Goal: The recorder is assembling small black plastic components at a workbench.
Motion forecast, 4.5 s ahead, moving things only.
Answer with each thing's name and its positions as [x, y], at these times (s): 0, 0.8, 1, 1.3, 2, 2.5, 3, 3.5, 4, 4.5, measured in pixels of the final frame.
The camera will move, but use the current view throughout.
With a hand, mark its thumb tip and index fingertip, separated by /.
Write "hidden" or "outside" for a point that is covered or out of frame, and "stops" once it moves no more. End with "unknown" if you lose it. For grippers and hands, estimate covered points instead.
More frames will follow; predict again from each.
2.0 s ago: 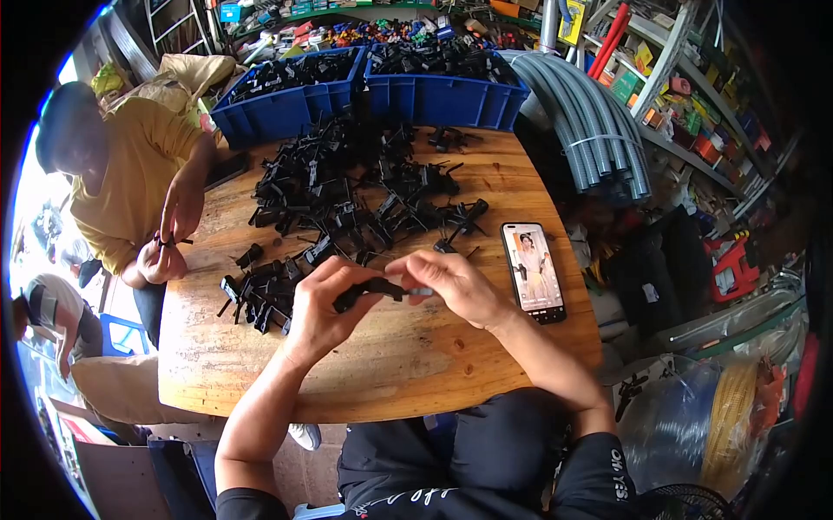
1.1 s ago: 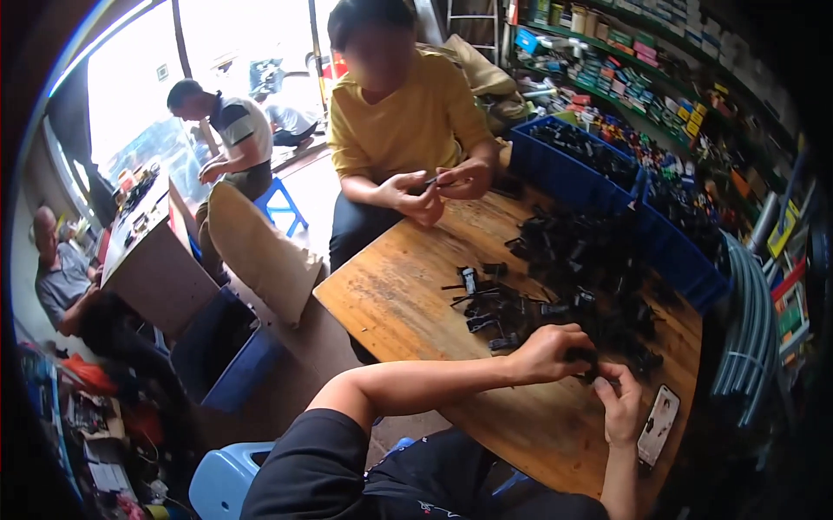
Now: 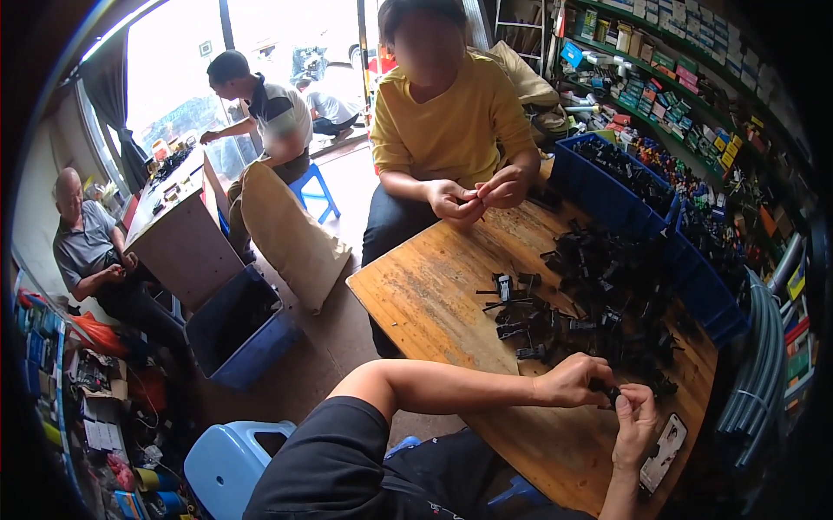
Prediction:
black plastic component: [607, 389] [582, 375] [591, 385] [583, 393] [617, 322] [633, 276] hidden hidden hidden hidden
left hand: [602, 404]/[610, 388] [598, 373]/[593, 374] [598, 395]/[595, 393] [589, 405]/[589, 394] [609, 430]/[633, 389] [594, 381]/[611, 366] [586, 395]/[602, 396] [583, 369]/[603, 353] [590, 350]/[609, 342] [575, 388]/[599, 368]
right hand: [621, 399]/[623, 396] [596, 406]/[613, 374] [598, 406]/[614, 378] [588, 411]/[598, 394] [624, 387]/[603, 372] [667, 262]/[633, 256] [662, 261]/[655, 257] [691, 475]/[694, 465] [665, 458]/[672, 451] [604, 400]/[602, 388]

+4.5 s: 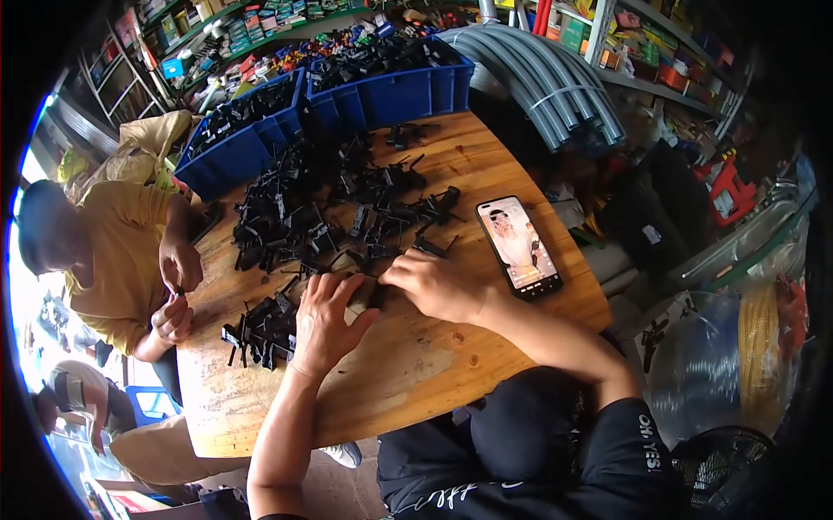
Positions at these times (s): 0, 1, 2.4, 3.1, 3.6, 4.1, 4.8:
black plastic component: [374, 294] [373, 282] [375, 270] [373, 291] [363, 296] stops
left hand: [368, 314]/[360, 279] [370, 304]/[363, 281] [374, 288]/[365, 269] [376, 302]/[368, 283] [359, 290]/[367, 294] [367, 297]/[369, 293] [367, 295]/[365, 290]
right hand: [403, 285]/[387, 283] [392, 280]/[385, 268] [409, 256]/[402, 239] [392, 281]/[385, 282] [391, 314]/[364, 280] [378, 302]/[363, 280] [394, 289]/[376, 274]

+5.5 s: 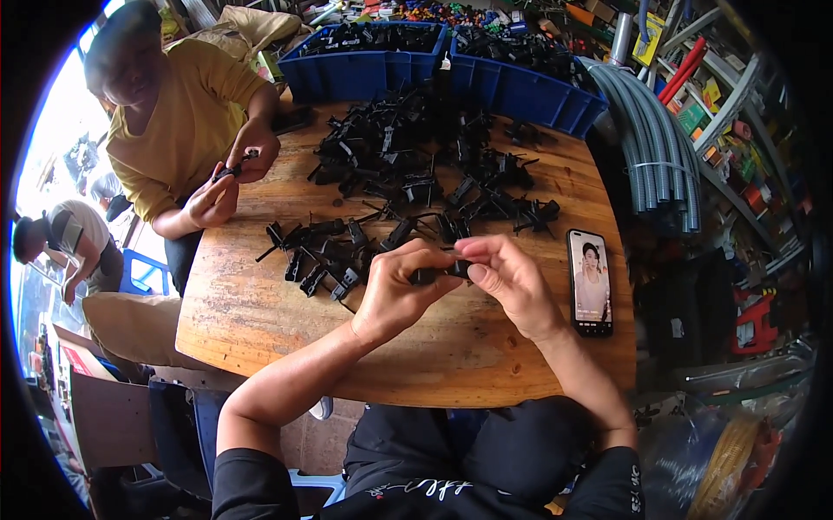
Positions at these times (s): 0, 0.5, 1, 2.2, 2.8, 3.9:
black plastic component: [442, 270] [437, 262] [446, 278] [440, 252] [434, 269] [428, 262]
left hand: [455, 286]/[451, 264] [444, 262]/[443, 258] [463, 284]/[454, 277] [446, 258]/[445, 247] [452, 277]/[443, 257] [452, 271]/[443, 263]
right hand: [473, 261]/[467, 254] [465, 285]/[462, 266] [467, 287]/[467, 264] [484, 250]/[476, 241] [466, 262]/[457, 263] [457, 274]/[455, 245]

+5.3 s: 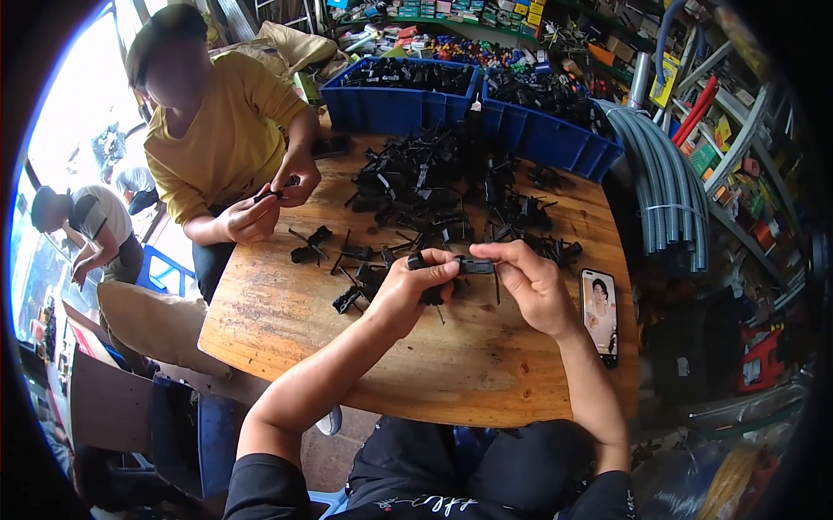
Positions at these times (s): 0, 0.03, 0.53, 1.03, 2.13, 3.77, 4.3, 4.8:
black plastic component: [456, 264] [455, 263] [446, 276] [447, 286] [394, 251] hidden hidden hidden
black plastic component: hidden hidden hidden hidden [440, 284] [450, 283] [460, 272] [444, 252]
left hand: [453, 261]/[456, 266] [454, 260]/[455, 263] [464, 286]/[458, 269] [463, 292]/[459, 273] [420, 239]/[420, 239] [463, 287]/[460, 269] [471, 280]/[462, 264] [472, 262]/[469, 261]
right hand: [501, 264]/[488, 238] [502, 260]/[491, 235] [478, 274]/[476, 262] [477, 276]/[479, 276] [445, 303]/[450, 275] [476, 273]/[470, 273] [488, 269]/[483, 273] [501, 300]/[479, 255]

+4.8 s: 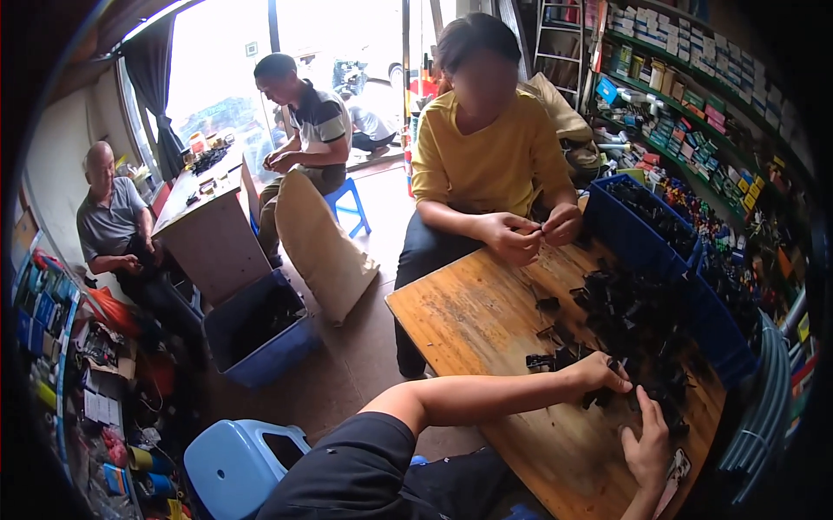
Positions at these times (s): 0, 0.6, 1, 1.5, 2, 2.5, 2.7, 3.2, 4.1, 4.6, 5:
black plastic component: [617, 373] [627, 395] [618, 394] [621, 395] [603, 368] [596, 379] [592, 368] hidden hidden hidden hidden
left hand: [629, 392]/[626, 390] [631, 397]/[628, 398] [621, 417]/[617, 411] [622, 409]/[622, 394] [623, 358]/[619, 356] [614, 356]/[624, 355] [607, 334]/[618, 345] [657, 190]/[648, 198] [619, 420]/[634, 401] [619, 406]/[630, 391] [619, 399]/[617, 393]
right hand: [628, 430]/[640, 390] [623, 435]/[639, 396] [618, 417]/[630, 399] [620, 408]/[632, 391] [604, 418]/[612, 404] [601, 413]/[610, 401] [593, 411]/[605, 401] [587, 410]/[599, 400] [628, 406]/[630, 404] [650, 401]/[653, 387] [642, 404]/[650, 394]

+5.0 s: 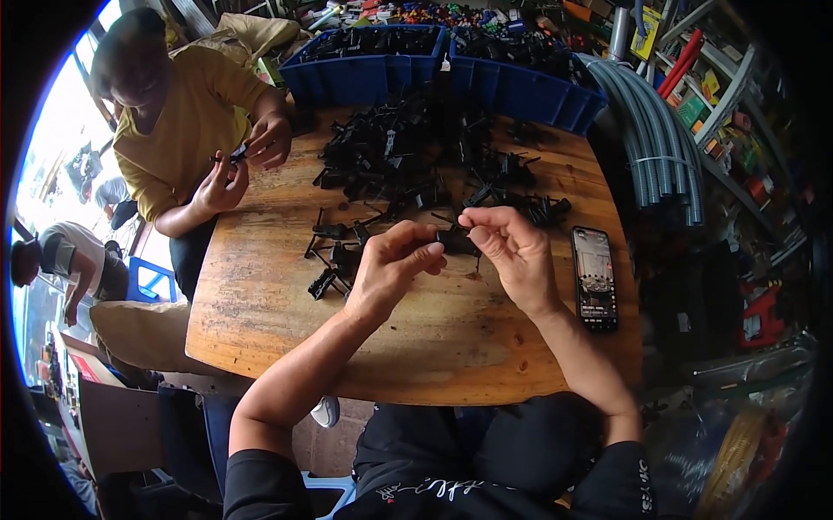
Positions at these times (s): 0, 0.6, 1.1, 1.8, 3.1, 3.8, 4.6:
black plastic component: [454, 240] [450, 248] [452, 250] [388, 220] hidden hidden hidden
black plastic component: hidden hidden hidden [466, 224] [423, 256] [429, 249] [380, 215]
left hand: [442, 249]/[439, 241] [443, 256]/[439, 243] [449, 256]/[444, 256] [398, 232]/[397, 213] [440, 265]/[440, 244] [440, 242]/[438, 246] [385, 209]/[383, 207]
right hand: [474, 233]/[475, 216] [464, 250]/[452, 243] [453, 270]/[452, 235] [484, 233]/[477, 221] [450, 248]/[450, 253] [457, 273]/[450, 232] [518, 215]/[538, 182]

